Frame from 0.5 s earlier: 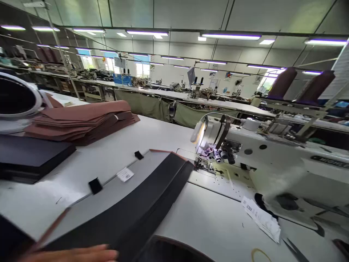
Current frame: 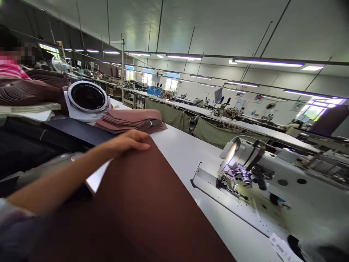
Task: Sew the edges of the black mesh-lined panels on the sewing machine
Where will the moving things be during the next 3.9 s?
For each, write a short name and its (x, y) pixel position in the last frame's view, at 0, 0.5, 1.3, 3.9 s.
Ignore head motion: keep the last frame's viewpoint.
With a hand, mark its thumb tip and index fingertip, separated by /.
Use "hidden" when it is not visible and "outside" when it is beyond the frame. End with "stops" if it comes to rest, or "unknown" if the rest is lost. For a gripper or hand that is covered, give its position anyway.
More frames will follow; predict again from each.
green-handled thread snips: (268, 255) (224, 219) (199, 206) (207, 199)

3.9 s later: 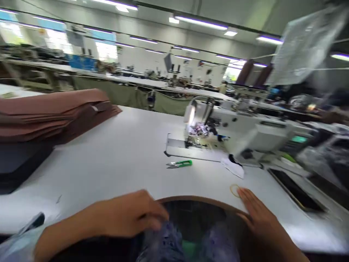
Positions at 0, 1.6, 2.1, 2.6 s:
green-handled thread snips: (180, 164) hidden (262, 142) (256, 85)
black smartphone: (294, 190) (294, 190) (294, 190) (280, 172)
right hand: (238, 214)/(240, 193) (245, 196)/(254, 176) unknown

